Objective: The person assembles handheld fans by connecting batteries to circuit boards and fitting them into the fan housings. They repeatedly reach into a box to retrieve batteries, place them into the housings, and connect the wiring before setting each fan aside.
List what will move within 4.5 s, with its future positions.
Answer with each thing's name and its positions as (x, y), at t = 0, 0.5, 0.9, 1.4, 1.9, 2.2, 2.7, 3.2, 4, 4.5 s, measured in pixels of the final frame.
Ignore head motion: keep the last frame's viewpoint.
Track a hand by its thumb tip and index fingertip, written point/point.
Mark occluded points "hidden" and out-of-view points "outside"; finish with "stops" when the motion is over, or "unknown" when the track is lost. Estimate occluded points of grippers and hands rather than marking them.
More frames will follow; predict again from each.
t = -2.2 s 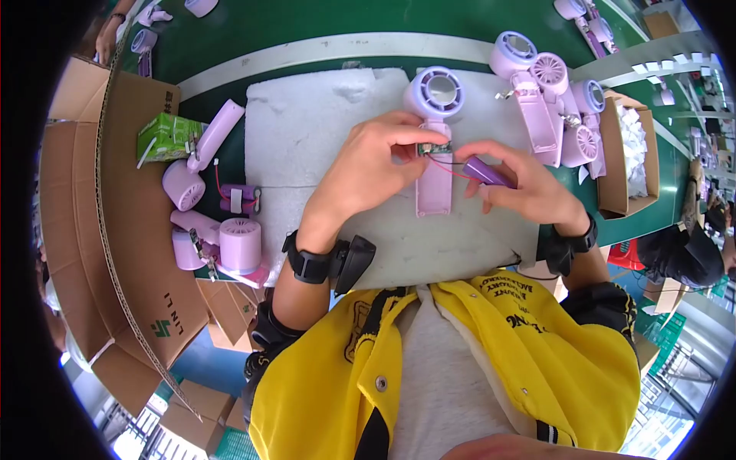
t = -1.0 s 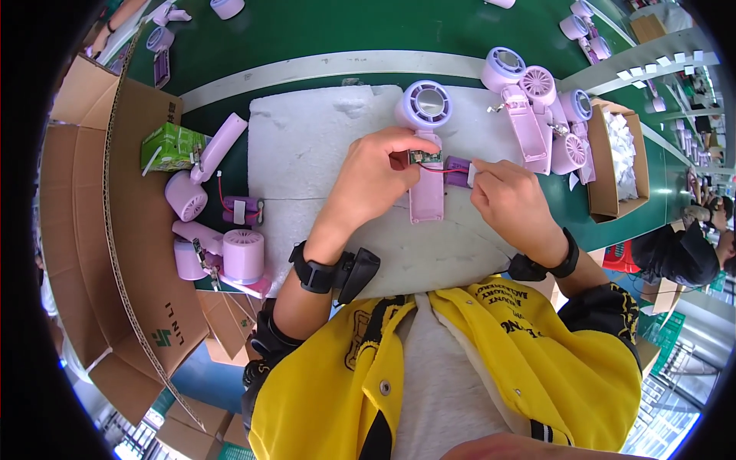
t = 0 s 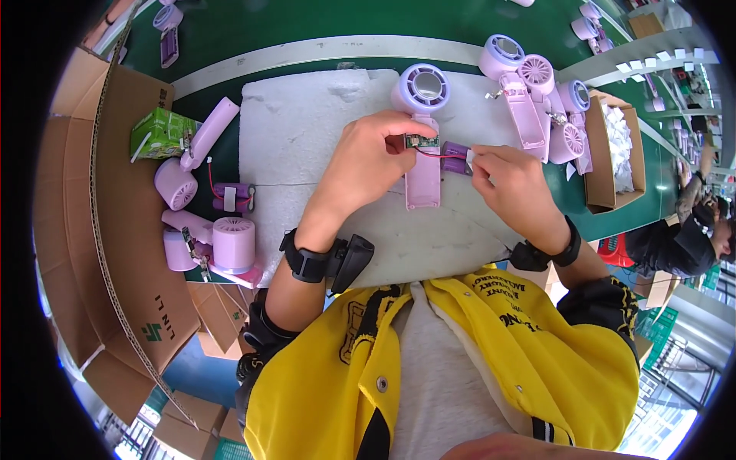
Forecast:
purple battery pack: (460, 159) (469, 169) (469, 169) (469, 169) (469, 169) (469, 169) (474, 157) (483, 193) (450, 182) (442, 176)
pink handheld fan with open handle: hidden outside outside (565, 11) outside (260, 77) (253, 62) stops
small green circuit board: (421, 141) (417, 146) (426, 149) (463, 145) (458, 139) (457, 144) (435, 132) (433, 137) (444, 139) hidden
left hand: (410, 154)/(429, 133) (408, 157)/(427, 136) (413, 160)/(435, 142) (447, 149)/(471, 136) (443, 144)/(467, 132) (441, 150)/(467, 137) (423, 140)/(444, 119) (426, 149)/(439, 126) (428, 143)/(446, 124) unknown
right hand: (477, 172)/(482, 167) (552, 142)/(548, 139) (597, 99)/(592, 79) (556, 16)/(582, 9) outside (314, 76)/(292, 41) (472, 185)/(466, 145) (497, 232)/(453, 142) (460, 218)/(448, 152) (449, 208)/(448, 168)

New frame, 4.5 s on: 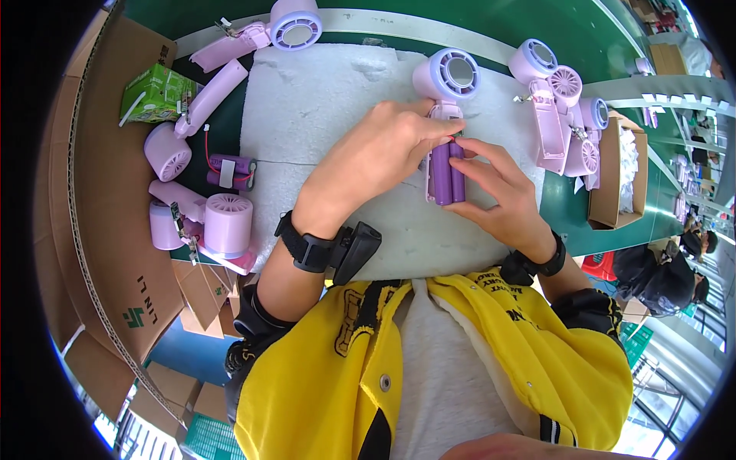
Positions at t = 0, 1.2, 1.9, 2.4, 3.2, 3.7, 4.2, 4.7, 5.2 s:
pink handheld fan with open handle: hidden (444, 113) outside outside (493, 2) stops
purple battery pack: (447, 172) (441, 173) (452, 15) outside (572, 37) stops
pink handheld fan with open handle: hidden hidden hidden hidden outside (458, 90) (438, 162) (470, 142) (472, 136)
purple battery pack: (230, 172) (230, 172) (230, 172) (230, 172) (230, 172) (230, 172) (230, 172) (259, 140) (510, 151)
right hand: (450, 205)/(454, 165) (446, 198)/(445, 144) (470, 42)/(482, 13) outside outside (477, 168)/(480, 158) (286, 173)/(243, 156) (312, 158)/(253, 107) (478, 152)/(511, 118)

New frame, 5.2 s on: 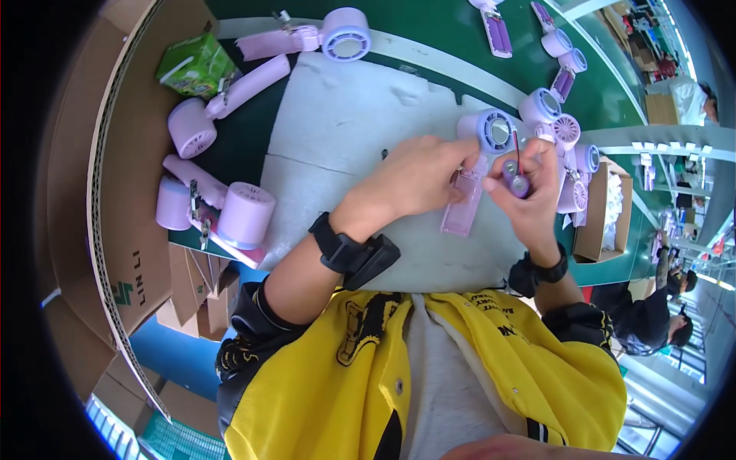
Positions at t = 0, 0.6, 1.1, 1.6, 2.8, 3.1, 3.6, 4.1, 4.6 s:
pink handheld fan with open handle: (476, 164) (465, 164) (463, 166) stops
purple battery pack: (515, 179) (473, 197) (471, 200) (467, 205) hidden hidden hidden (478, 202) (477, 203)
small green circuit board: hidden (437, 183) (440, 183) (442, 192) hidden hidden hidden (432, 172) (436, 168)
left hand: (454, 195)/(460, 170) (430, 195)/(451, 175) (429, 193)/(452, 176) (421, 188)/(448, 183) (438, 184)/(436, 180) (442, 178)/(443, 176) (436, 184)/(445, 179) (423, 193)/(442, 172) (432, 187)/(446, 163)
right hand: (483, 179)/(517, 151) (447, 192)/(464, 176) (447, 195)/(463, 174) (448, 200)/(457, 182) (444, 197)/(451, 188) (446, 195)/(451, 185) stops

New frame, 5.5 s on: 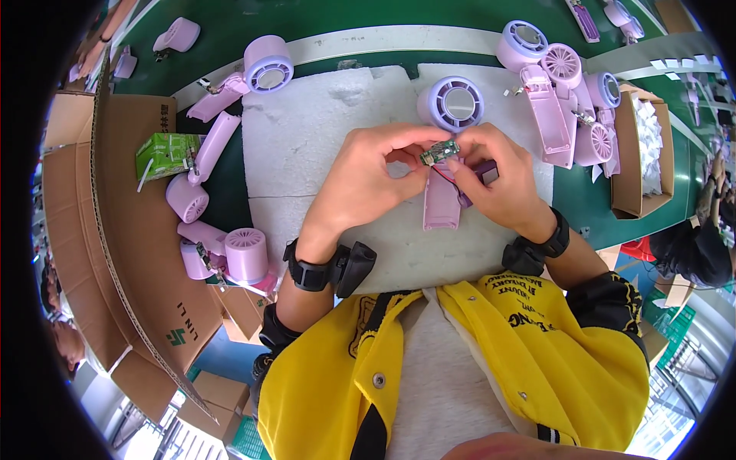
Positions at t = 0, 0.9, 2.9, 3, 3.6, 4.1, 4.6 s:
purple battery pack: (478, 181) (480, 187) (472, 196) (472, 196) (472, 187) (466, 185) (463, 186)
small green circuit board: (439, 153) (455, 155) (455, 155) (450, 157) (439, 157) (432, 156) (428, 157)
right hand: (444, 172)/(447, 146) (451, 170)/(453, 139) (456, 161)/(459, 145) (458, 169)/(463, 155) (492, 206)/(493, 197) (483, 202)/(486, 196) (483, 205)/(486, 194)

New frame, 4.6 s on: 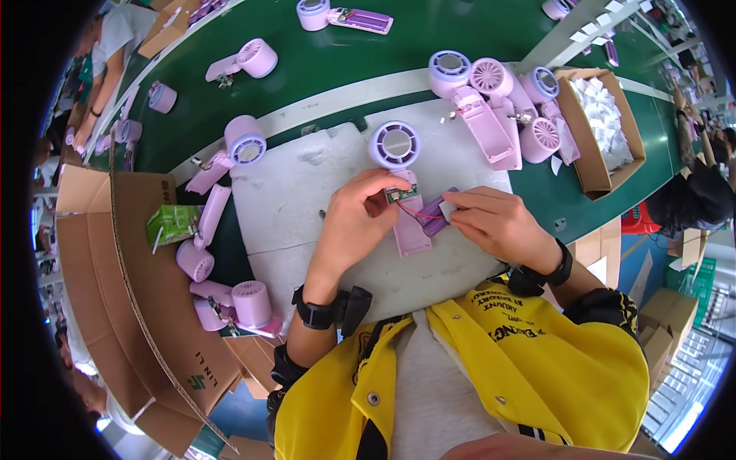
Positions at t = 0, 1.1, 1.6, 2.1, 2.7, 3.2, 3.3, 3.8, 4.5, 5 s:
purple battery pack: (438, 213) (452, 207) (458, 222) (458, 229) (451, 240) (429, 235) (429, 234) (426, 231) (423, 227) (422, 222)
small green circuit board: (401, 193) (411, 187) (408, 191) (413, 192) (423, 191) (423, 191) (423, 192) (422, 190) (421, 189) (411, 193)
left hand: (393, 208)/(406, 186) (398, 207)/(417, 183) (399, 207)/(415, 179) (409, 207)/(420, 178) (409, 205)/(422, 178) (405, 202)/(422, 179) (406, 202)/(422, 180) (401, 201)/(421, 177) (404, 199)/(420, 176) (412, 203)/(417, 176)
right hand: (461, 225)/(460, 215) (589, 150)/(588, 127) (460, 238)/(445, 210) (479, 273)/(430, 202) (468, 266)/(430, 219) (440, 261)/(423, 212) (440, 260)/(424, 210) (443, 254)/(424, 220) (441, 252)/(426, 224) (436, 248)/(431, 223)

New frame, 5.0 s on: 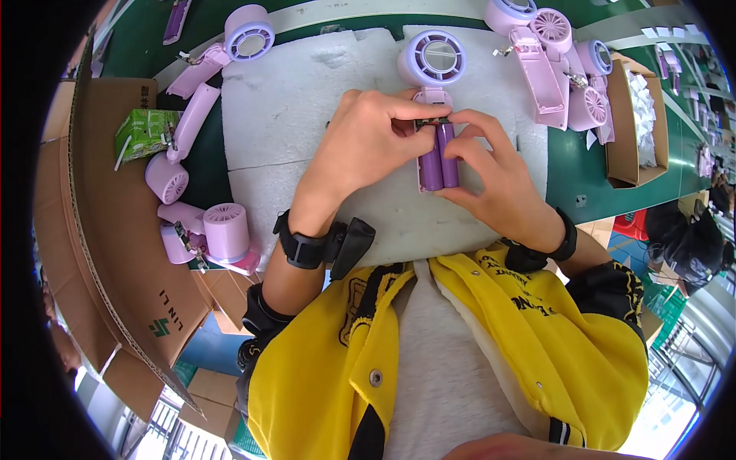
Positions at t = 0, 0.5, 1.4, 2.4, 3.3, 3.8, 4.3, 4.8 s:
pink handheld fan with open handle: (434, 99) (433, 99) (432, 95) outside hidden hidden hidden hidden
purple battery pack: (438, 158) (437, 157) (440, 154) outside hidden hidden hidden hidden
pink handheld fan with open handle: outside outside outside outside (467, 115) (475, 124) (474, 143) (455, 125)
left hand: (429, 134)/(441, 105) (431, 150)/(445, 107) (432, 133)/(443, 91) (451, 85)/(447, 63) (507, 90)/(506, 67) (515, 91)/(514, 75) (499, 92)/(505, 85) (477, 102)/(486, 98)
right hand: (445, 191)/(449, 160) (440, 166)/(449, 130) (451, 165)/(438, 115) unknown

